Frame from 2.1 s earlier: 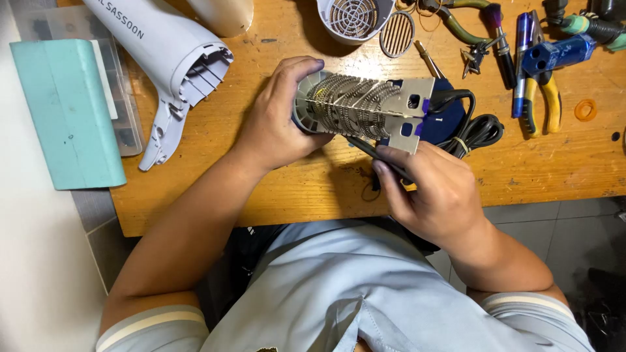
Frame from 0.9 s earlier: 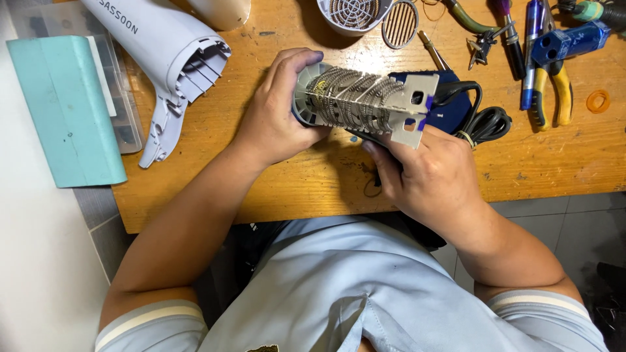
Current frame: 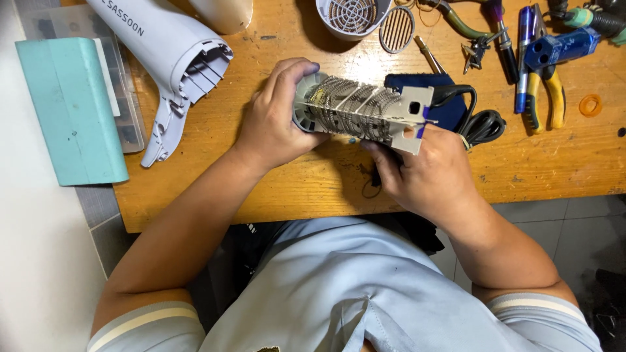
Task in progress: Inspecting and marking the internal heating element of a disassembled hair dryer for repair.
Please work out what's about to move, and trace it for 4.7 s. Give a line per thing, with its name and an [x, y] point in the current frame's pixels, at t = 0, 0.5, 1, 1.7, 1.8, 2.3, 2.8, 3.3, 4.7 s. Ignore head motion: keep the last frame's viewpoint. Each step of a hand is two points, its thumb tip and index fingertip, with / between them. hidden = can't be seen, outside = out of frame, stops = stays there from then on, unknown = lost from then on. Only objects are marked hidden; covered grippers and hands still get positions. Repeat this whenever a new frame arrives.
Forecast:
hair dryer heating element with blue fan: [360, 110] [359, 109] [352, 97] [333, 92] [334, 92] [329, 91] [329, 91] [327, 90] [351, 106]
slim dark grey screwdriver: [385, 150] [384, 149] [376, 136] [361, 131] [359, 131] [359, 129] [359, 130] [355, 129] hidden
left hand: [332, 121]/[311, 66] [332, 118]/[309, 66] [330, 117]/[306, 60] [327, 111]/[302, 57] [326, 111]/[303, 57] [326, 112]/[304, 56] [322, 113]/[305, 56] [321, 112]/[304, 55] [288, 32]/[312, 23]
right hand: [370, 145]/[378, 126] [370, 144]/[383, 133] [366, 138]/[391, 144] [357, 135]/[374, 131] [357, 134]/[374, 132] [353, 135]/[379, 128] [350, 136]/[373, 122] [350, 132]/[368, 122] [387, 135]/[381, 99]

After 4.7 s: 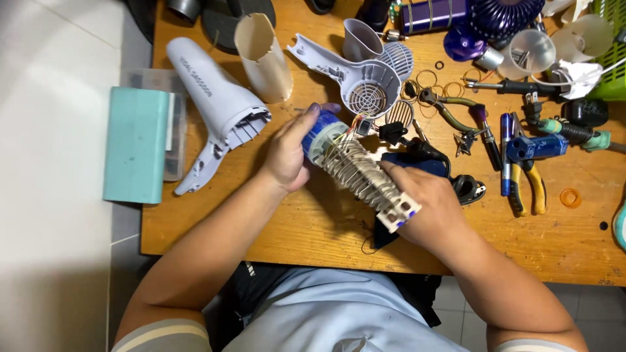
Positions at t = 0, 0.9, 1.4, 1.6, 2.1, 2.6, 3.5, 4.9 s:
hair dryer heating element with blue fan: [357, 169] [354, 177] [347, 191] [344, 195] [346, 203] [343, 211] [343, 213] [357, 212]
slim dark grey screwdriver: hidden [387, 176] [397, 169] [391, 171] [388, 180] [393, 185] [388, 190] [388, 192]
left hand: [315, 109]/[334, 105] [306, 111]/[334, 118] [322, 124]/[353, 134] [325, 125]/[355, 136] [331, 126]/[360, 145] [336, 130]/[365, 154] [340, 134]/[366, 158] [346, 146]/[363, 157]
right hand: [386, 197]/[382, 167] [389, 204]/[388, 169] [411, 183]/[409, 165] [405, 184]/[403, 165] [395, 193]/[398, 173] [397, 204]/[391, 184] [390, 209]/[386, 189] [384, 204]/[380, 188]

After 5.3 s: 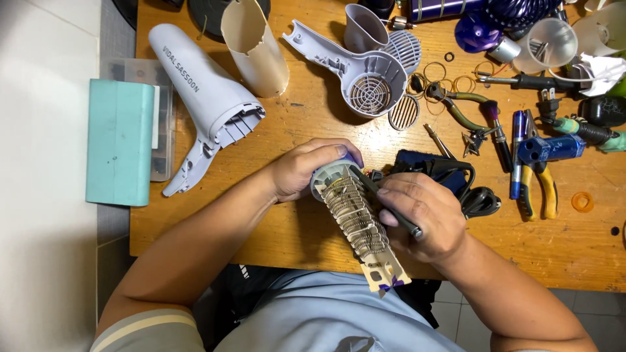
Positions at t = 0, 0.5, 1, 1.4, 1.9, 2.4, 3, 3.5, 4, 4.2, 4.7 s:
hair dryer heating element with blue fan: [356, 218] [355, 218] [355, 225] [362, 223] [339, 218] [355, 167] [365, 164] [375, 174] [375, 177] [372, 181] [373, 186]
slim dark grey screwdriver: [386, 202] [386, 199] [388, 200] [401, 204] [422, 205] [471, 218] [381, 224] [379, 216] [376, 221] [377, 226] [379, 239]
left hand: [344, 152]/[362, 162] [344, 153]/[361, 163] [346, 152]/[364, 163] [345, 142]/[365, 163] [339, 138]/[365, 160] [320, 115]/[356, 139] [308, 115]/[348, 127] [308, 121]/[345, 127] stops
right hand: [381, 217]/[376, 195] [380, 212]/[376, 193] [384, 212]/[382, 193] [412, 229]/[410, 206] [439, 228]/[440, 208] [519, 253]/[504, 223] [392, 252]/[396, 233] [388, 228]/[390, 212] [376, 233]/[379, 211] [377, 239]/[385, 222] [380, 255]/[377, 233]

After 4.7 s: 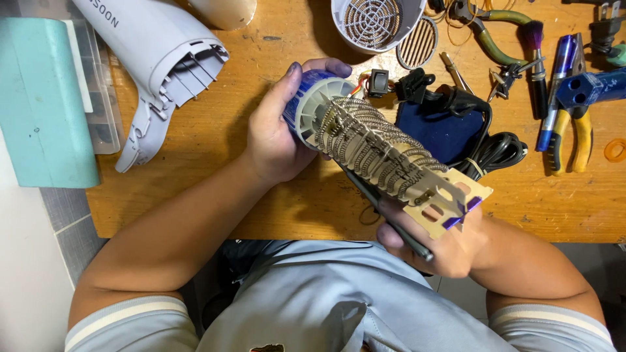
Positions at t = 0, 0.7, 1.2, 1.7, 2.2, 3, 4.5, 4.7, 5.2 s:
hair dryer heating element with blue fan: [379, 150] [390, 144] [392, 140] [393, 141] [394, 142] [393, 142] [398, 142] [396, 142] [389, 131]
slim dark grey screwdriver: [384, 211] [373, 199] [373, 196] [369, 195] [370, 195] [369, 195] [360, 195] [358, 195] [378, 217]
left hand: [296, 67]/[345, 72] [300, 74]/[341, 66] [300, 72]/[341, 63] [301, 73]/[340, 64] [300, 73]/[342, 65] [302, 75]/[342, 65] [296, 80]/[337, 71] [296, 76]/[336, 71] [290, 68]/[332, 62]
right hand: [385, 230]/[382, 204] [375, 209]/[380, 188] [369, 207]/[378, 183] [364, 207]/[372, 183] [369, 203]/[374, 183] [367, 204]/[373, 182] [359, 203]/[362, 188] [353, 209]/[360, 187] [388, 258]/[397, 226]

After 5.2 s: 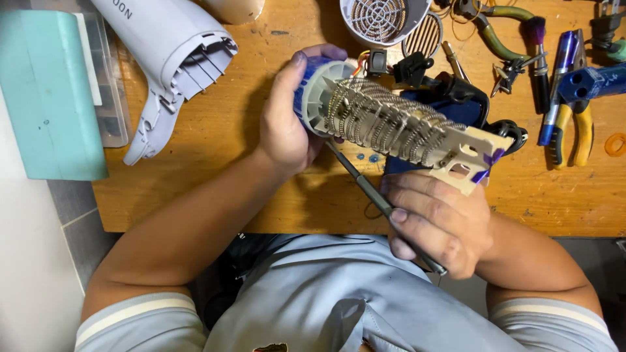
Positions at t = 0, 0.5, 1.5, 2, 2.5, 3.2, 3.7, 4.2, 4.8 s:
hair dryer heating element with blue fan: [395, 123] [393, 65] [386, 97] [383, 100] [388, 100] [392, 93] [395, 89] [394, 89] [399, 93]
slim dark grey screwdriver: [385, 207] [516, 202] [552, 102] [547, 121] [555, 122] [569, 106] [583, 68] [586, 66] [602, 83]
left hand: [299, 61]/[340, 56] [292, 50]/[344, 54] [271, 69]/[301, 40] [276, 83]/[294, 38] [271, 75]/[304, 42] [282, 66]/[309, 42] [295, 59]/[312, 59] [305, 61]/[313, 61] [308, 76]/[311, 53]
right hand: [396, 247]/[403, 216] [598, 239]/[550, 193] [472, 156]/[527, 108] [465, 135]/[523, 123] [481, 127]/[535, 119] [489, 106]/[549, 100] [504, 81]/[554, 71] [507, 77]/[558, 69] [514, 96]/[581, 81]

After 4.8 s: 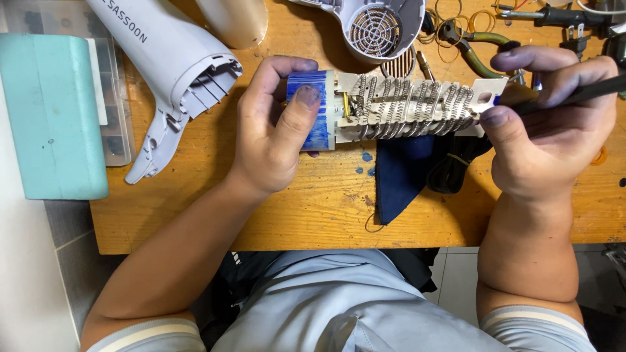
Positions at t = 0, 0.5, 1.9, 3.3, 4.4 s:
hair dryer heating element with blue fan: [393, 109] [394, 110] [398, 106] [409, 114] [415, 117]
slim dark grey screwdriver: [572, 96] [570, 98] [555, 91] [560, 106] hidden
left hand: [311, 94]/[312, 74] [311, 94]/[315, 76] [311, 92]/[316, 78] [324, 129]/[316, 79] [325, 133]/[318, 81]
right hand: [496, 109]/[554, 95] [497, 106]/[553, 97] [496, 104]/[540, 91] [509, 120]/[561, 105] [518, 125]/[567, 113]

